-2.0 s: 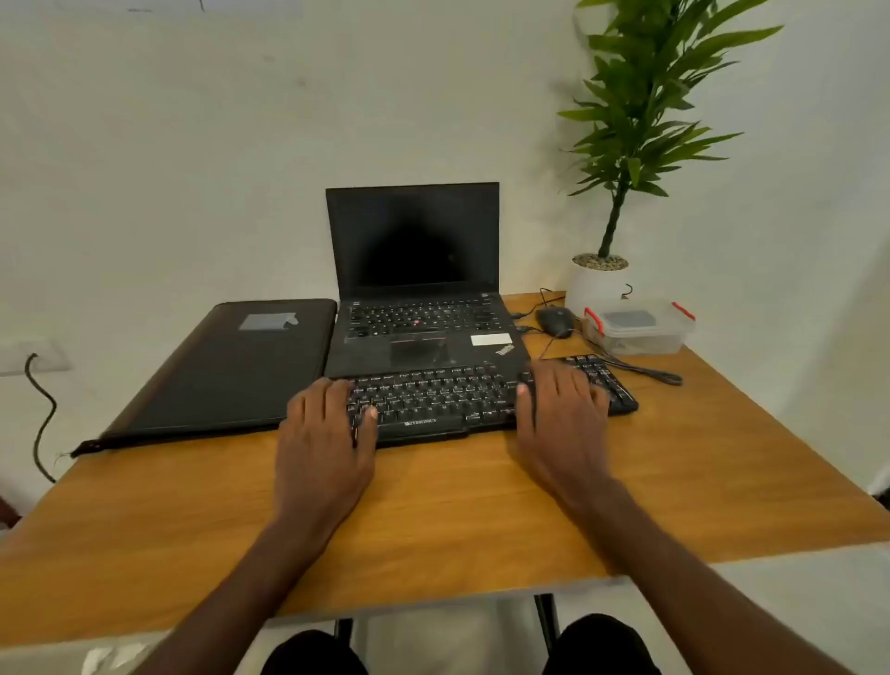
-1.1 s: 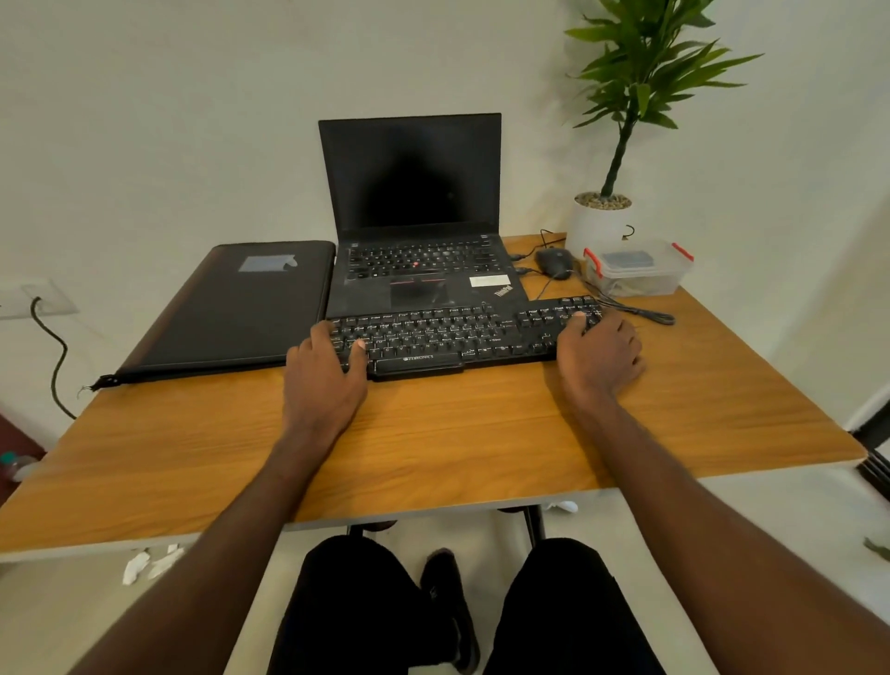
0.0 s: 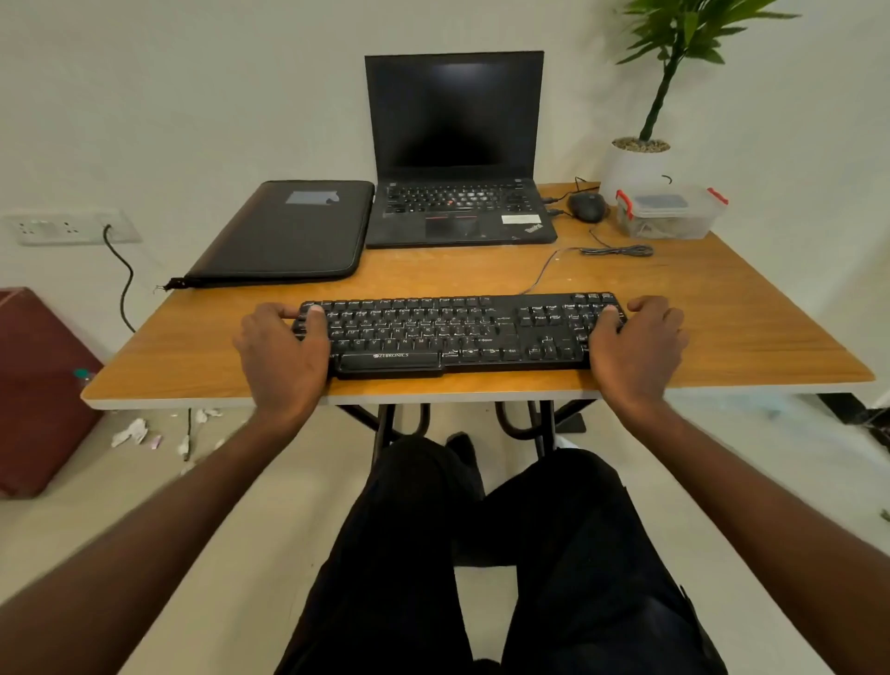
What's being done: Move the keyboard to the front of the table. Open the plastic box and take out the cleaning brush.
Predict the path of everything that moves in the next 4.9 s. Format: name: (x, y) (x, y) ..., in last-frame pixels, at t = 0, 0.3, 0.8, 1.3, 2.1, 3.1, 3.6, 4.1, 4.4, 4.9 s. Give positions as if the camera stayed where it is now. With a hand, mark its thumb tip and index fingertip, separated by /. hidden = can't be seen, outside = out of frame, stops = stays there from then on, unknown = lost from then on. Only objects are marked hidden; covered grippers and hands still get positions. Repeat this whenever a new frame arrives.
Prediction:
clear plastic box with red latches: (669, 217) (669, 217) (669, 217) (680, 214) (693, 268) (707, 267) (765, 255) (765, 255) (724, 258) (694, 265)
clear plastic lid: (669, 200) (669, 200) (669, 200) (681, 198) (683, 253) (691, 241) (749, 230) (723, 334) (716, 337) (716, 337)
black cleaning brush: hidden hidden hidden hidden (687, 250) (687, 250) (687, 250) (687, 250) (687, 250) (669, 250)
left hand: (314, 309)/(297, 319) (368, 274)/(361, 265) (612, 207)/(610, 206) (662, 197)/(649, 196) (635, 240)/(627, 239) (698, 254)/(660, 209) (740, 188)/(728, 235) (692, 315)/(668, 288) (653, 275)/(640, 241) (651, 266)/(636, 236)
right hand: (613, 310)/(637, 306) (637, 297)/(668, 289) (722, 215)/(742, 201) (733, 204)/(725, 199) (762, 239)/(756, 254) (789, 249)/(775, 245) (842, 239)/(847, 216) (814, 349)/(814, 352) (804, 277)/(797, 275) (667, 254)/(676, 232)

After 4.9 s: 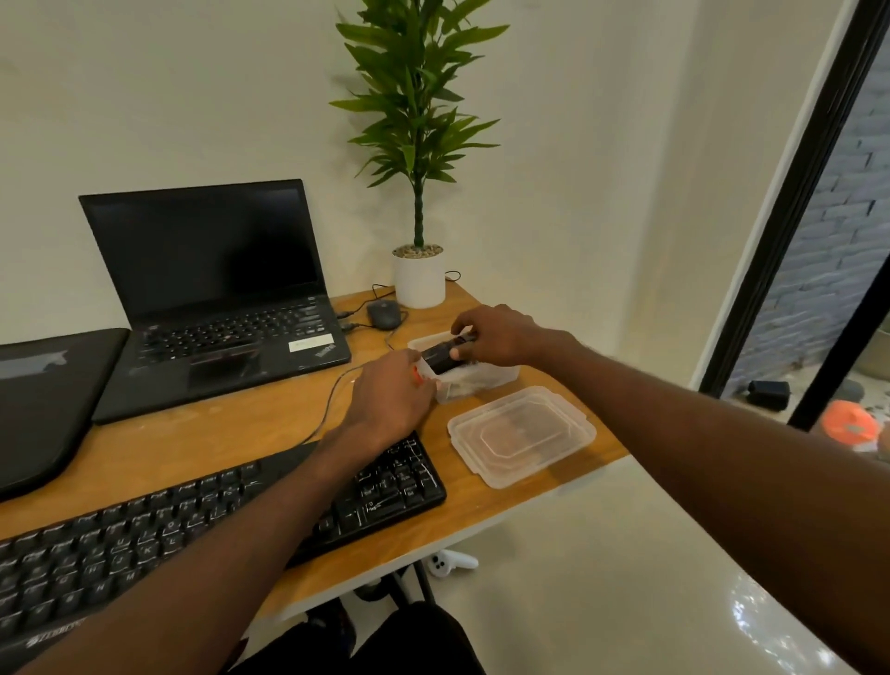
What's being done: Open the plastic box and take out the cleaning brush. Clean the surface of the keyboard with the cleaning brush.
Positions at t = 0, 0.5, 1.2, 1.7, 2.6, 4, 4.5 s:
black external keyboard: (216, 522) (216, 522) (216, 522) (216, 522) (234, 527) (223, 530) (215, 531)
black cleaning brush: (449, 353) (453, 303) (222, 389) (127, 427) outside outside outside
left hand: (434, 375)/(415, 345) (370, 360)/(344, 315) outside outside outside outside outside
right hand: (452, 356)/(457, 331) (449, 325)/(468, 304) (235, 384)/(219, 367) (138, 401)/(149, 410) outside outside outside

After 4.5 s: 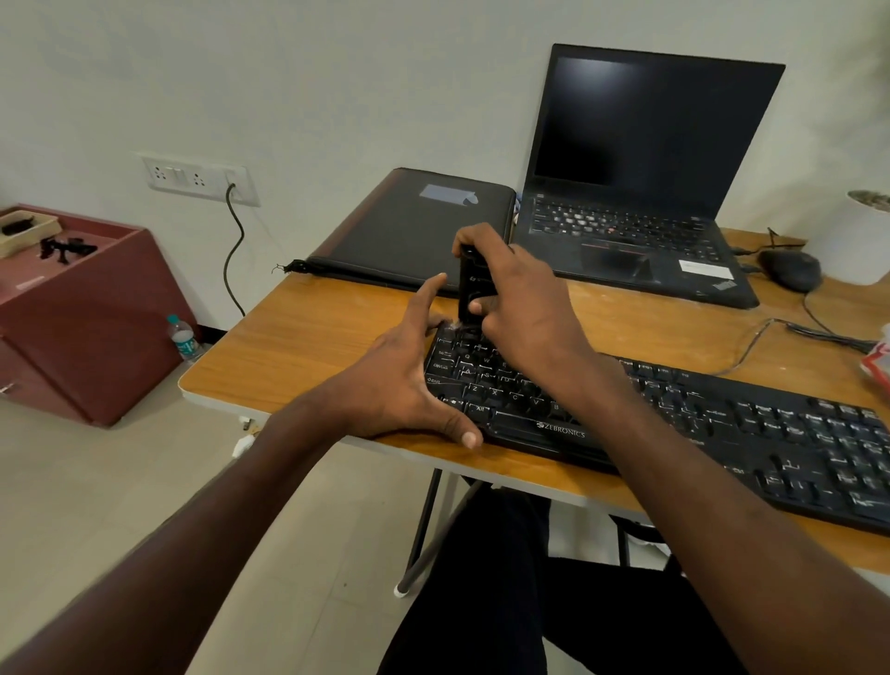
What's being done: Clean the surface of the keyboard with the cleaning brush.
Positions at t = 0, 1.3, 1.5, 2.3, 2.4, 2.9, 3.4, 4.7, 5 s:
black cleaning brush: (476, 288) (484, 277) (493, 289) (518, 292) (541, 295) (524, 298) (526, 289) (580, 304) (566, 302)
left hand: (488, 443)/(455, 273) (483, 435)/(445, 265) (482, 435)/(448, 271) (483, 434)/(457, 291) (482, 433)/(458, 292) (481, 436)/(456, 304) (482, 434)/(457, 310) (482, 435)/(463, 313) (483, 438)/(471, 307)
right hand: (480, 306)/(458, 244) (475, 291)/(460, 224) (488, 294)/(471, 229) (524, 303)/(502, 235) (535, 303)/(508, 239) (529, 310)/(504, 252) (515, 301)/(504, 222) (575, 301)/(563, 229) (558, 313)/(540, 246)

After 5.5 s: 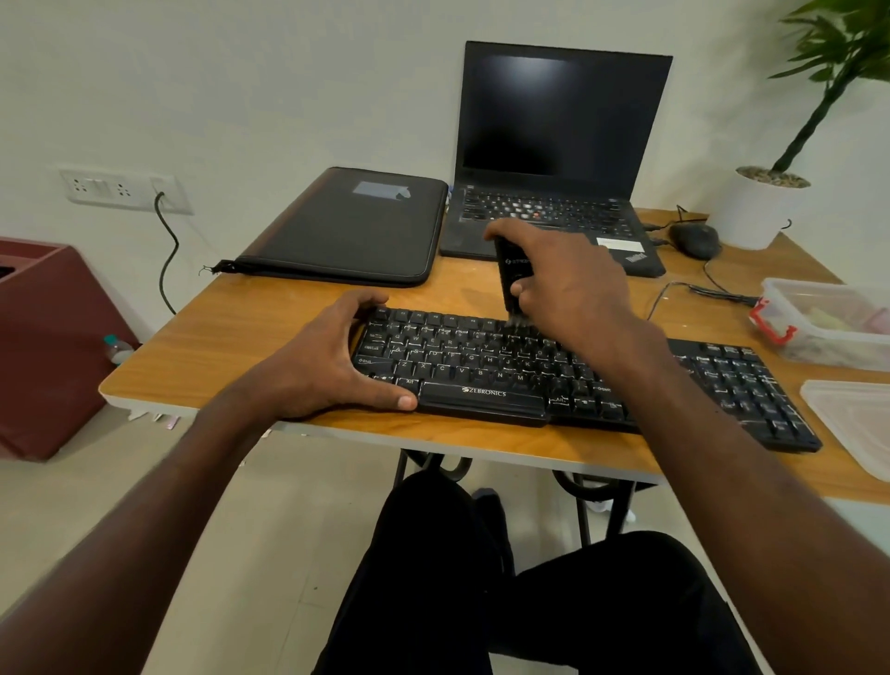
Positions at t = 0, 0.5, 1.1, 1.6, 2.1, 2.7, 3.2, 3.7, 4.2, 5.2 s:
black cleaning brush: (516, 280) (505, 278) (550, 284) (548, 269) (610, 292) (505, 273) (433, 279) (401, 276) (419, 280) (421, 278)
left hand: (405, 410)/(394, 298) (407, 412)/(396, 302) (412, 408)/(395, 301) (406, 408)/(398, 300) (405, 408)/(397, 299) (410, 410)/(390, 292) (407, 404)/(378, 281) stops
right hand: (514, 278)/(491, 212) (508, 290)/(487, 225) (526, 277)/(533, 242) (532, 274)/(539, 236) (584, 283)/(593, 240) (491, 250)/(508, 223) (417, 263)/(432, 225) (377, 269)/(390, 234) (398, 259)/(414, 233) (406, 272)/(409, 235)

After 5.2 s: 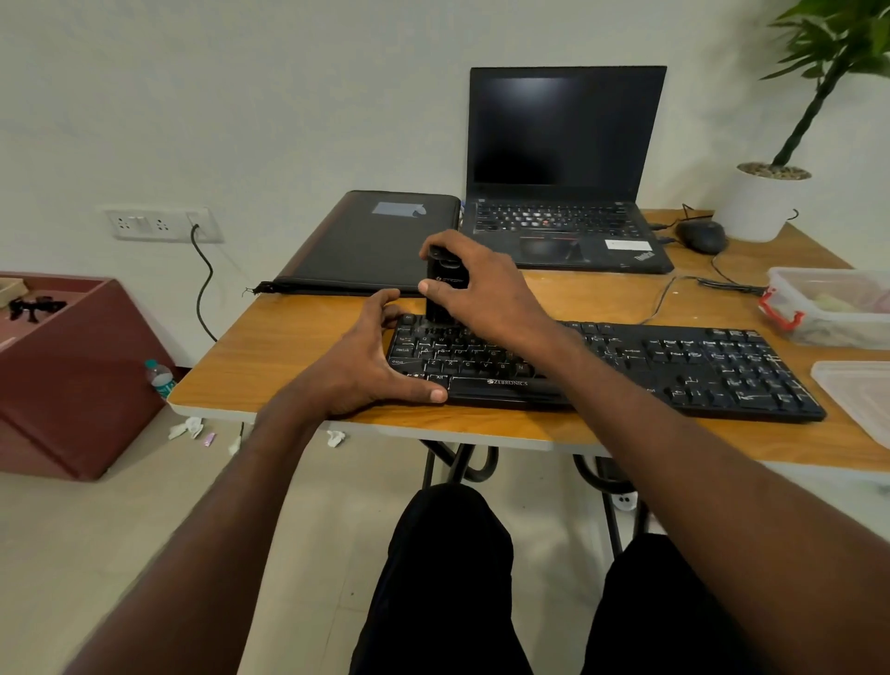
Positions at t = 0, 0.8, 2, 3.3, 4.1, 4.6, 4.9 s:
black external keyboard: (595, 366) (582, 365) (576, 365) stops
black cleaning brush: (445, 285) (604, 282) (766, 294) (757, 293) (757, 277) (752, 293) (764, 299)
left hand: (440, 399)/(404, 292) (440, 406)/(410, 295) (677, 414)/(603, 301) (681, 421)/(602, 305) (668, 421)/(601, 307) stops
right hand: (431, 281)/(433, 247) (580, 273)/(588, 240) (743, 286)/(747, 261) (723, 280)/(738, 246) (739, 267)/(759, 241) (732, 287)/(741, 269) (725, 290)/(737, 278)

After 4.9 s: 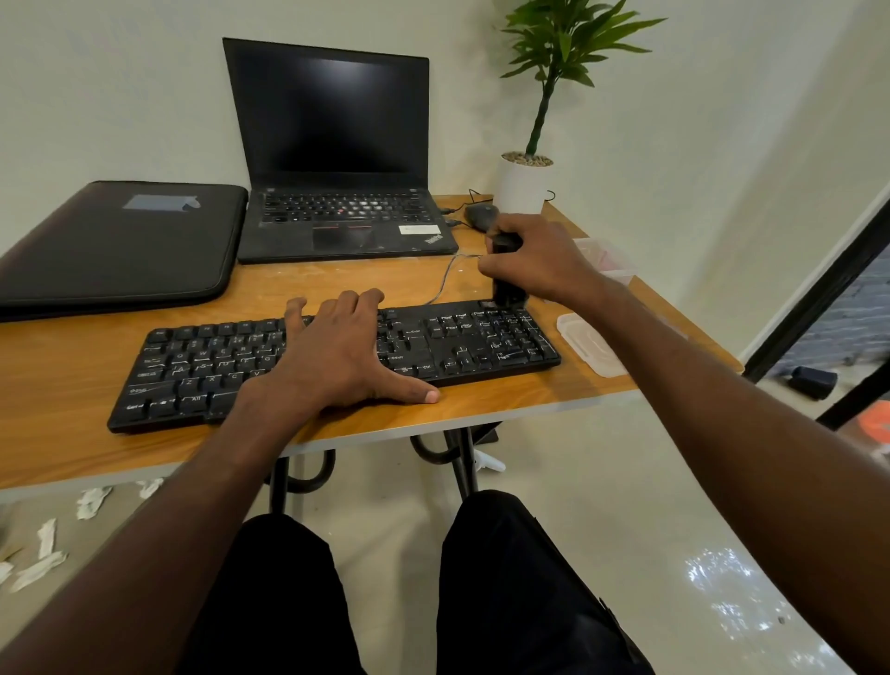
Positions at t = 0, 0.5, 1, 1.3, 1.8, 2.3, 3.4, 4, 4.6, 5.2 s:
black cleaning brush: (508, 269) (499, 269) (491, 265) (486, 264) (528, 256) (500, 249) (166, 289) (144, 296) (154, 305) (152, 297)
left hand: (439, 389)/(382, 291) (439, 391)/(382, 293) (438, 391)/(381, 294) (439, 391)/(381, 294) (438, 391)/(380, 293) (305, 322)/(278, 250) (193, 429)/(131, 297) (184, 433)/(137, 299) (182, 436)/(138, 302) (182, 437)/(143, 310)
right hand: (478, 264)/(487, 252) (479, 261)/(486, 252) (467, 266)/(472, 253) (470, 264)/(476, 250) (510, 256)/(520, 239) (470, 243)/(489, 214) (154, 301)/(113, 244) (123, 311)/(78, 257) (143, 318)/(89, 278) (144, 315)/(97, 264)

